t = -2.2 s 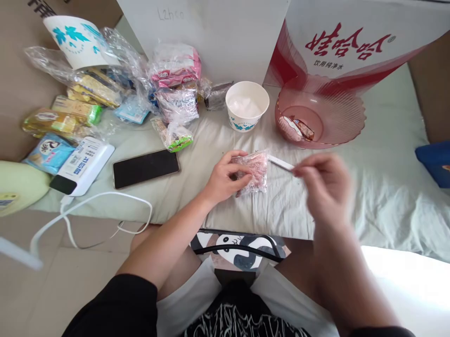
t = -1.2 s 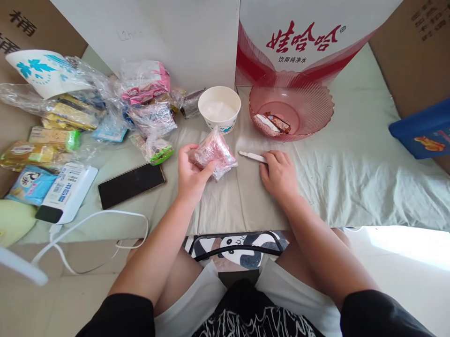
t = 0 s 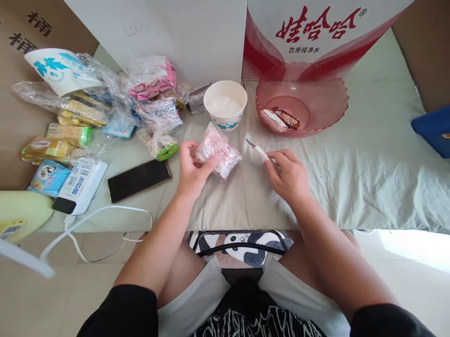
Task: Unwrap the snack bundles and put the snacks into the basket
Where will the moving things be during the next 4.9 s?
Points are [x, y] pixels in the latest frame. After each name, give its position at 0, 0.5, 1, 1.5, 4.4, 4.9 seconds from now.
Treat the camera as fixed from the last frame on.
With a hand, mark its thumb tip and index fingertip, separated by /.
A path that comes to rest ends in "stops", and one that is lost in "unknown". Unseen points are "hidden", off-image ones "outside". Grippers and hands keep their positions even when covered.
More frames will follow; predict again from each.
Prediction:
red-brown snack packets: [217, 153] [232, 176] [236, 176] [243, 178] [265, 162] [313, 90]
clear plastic wrap sheet: [218, 153] [235, 178] [231, 173] [230, 180] [232, 177] [217, 172]
left hand: [219, 158]/[200, 149] [231, 176]/[222, 155] [214, 161]/[211, 151] [202, 158]/[198, 148] [205, 152]/[203, 168] [184, 152]/[182, 171]
right hand: [266, 162]/[263, 159] [249, 200]/[241, 180] [256, 184]/[254, 171] [267, 209]/[262, 211] [273, 154]/[259, 157] [320, 84]/[322, 74]

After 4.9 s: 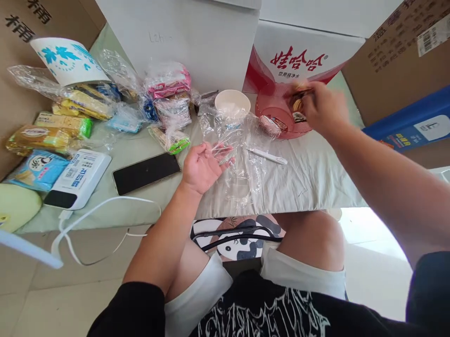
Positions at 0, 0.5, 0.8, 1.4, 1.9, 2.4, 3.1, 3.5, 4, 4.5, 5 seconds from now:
red-brown snack packets: [299, 103] [283, 117] [281, 115] [288, 117] stops
clear plastic wrap sheet: [233, 159] [229, 153] [226, 149] [239, 175] [245, 164] [247, 162] [245, 162] [245, 165] [247, 169] [234, 166] [246, 165]
right hand: [305, 99]/[304, 93] [283, 124]/[286, 111] [282, 121]/[284, 108] [259, 162]/[254, 143] [285, 149]/[283, 141] [292, 146]/[291, 140] [287, 153]/[285, 146] [280, 160]/[275, 154] [283, 155]/[280, 152] [280, 159]/[275, 146] [302, 142]/[286, 151]

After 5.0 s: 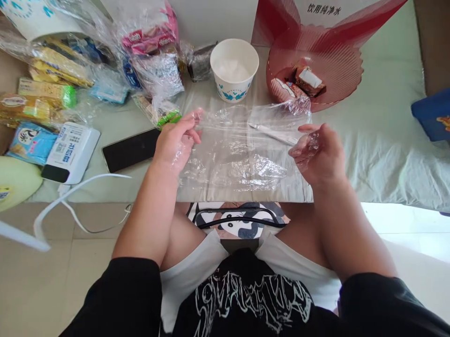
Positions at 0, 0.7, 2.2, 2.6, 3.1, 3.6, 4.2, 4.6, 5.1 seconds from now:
clear plastic wrap sheet: [243, 147] [223, 157] [242, 145] [246, 147] [245, 141] [254, 201] [236, 165] [255, 133] [256, 128]
left hand: [195, 120]/[190, 139] [196, 124]/[186, 149] [171, 112]/[199, 133] [199, 120]/[200, 113] [200, 124]/[200, 108] [228, 157]/[235, 147] [211, 127]/[218, 133] [241, 137]/[248, 133] [232, 136]/[235, 132]
right hand: [322, 118]/[297, 130] [275, 148]/[266, 144] [316, 132]/[324, 123] [300, 132]/[308, 121] [305, 133]/[309, 112] [262, 160]/[247, 154] [253, 163]/[260, 162] [262, 139]/[269, 140] [271, 134]/[270, 137]

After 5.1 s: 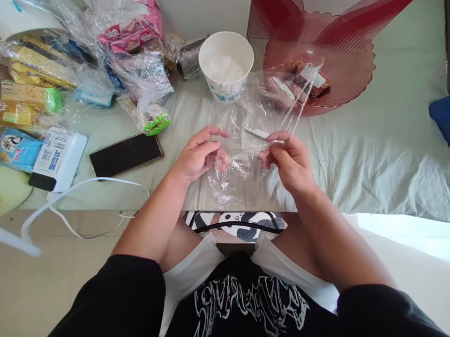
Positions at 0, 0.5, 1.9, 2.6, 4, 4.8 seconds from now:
clear plastic wrap sheet: [250, 136] [245, 175] [242, 161] [248, 157] hidden hidden
left hand: [223, 143]/[227, 139] [223, 139]/[222, 154] [220, 149]/[219, 156] [249, 165]/[246, 153] [200, 149]/[204, 158] [214, 153]/[217, 157]
right hand: [265, 143]/[264, 145] [284, 144]/[264, 155] [274, 139]/[268, 161] [243, 168]/[252, 172] [201, 62]/[206, 56] unknown

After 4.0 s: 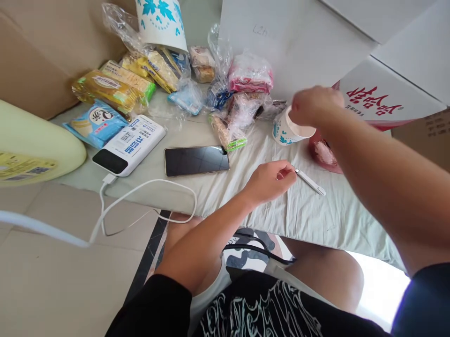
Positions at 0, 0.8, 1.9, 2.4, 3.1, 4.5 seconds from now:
white-handled craft knife: [309, 181] [309, 181] [309, 181] [310, 177] [300, 176] [323, 180]
plastic-wrapped dark brown and white snack bundle: [245, 110] hidden [303, 174] [296, 162] [297, 163] [295, 177]
left hand: [295, 175]/[292, 182] [284, 179]/[284, 182] [309, 167]/[291, 160] [299, 164]/[292, 154] [303, 172]/[282, 152] [291, 177]/[285, 164]

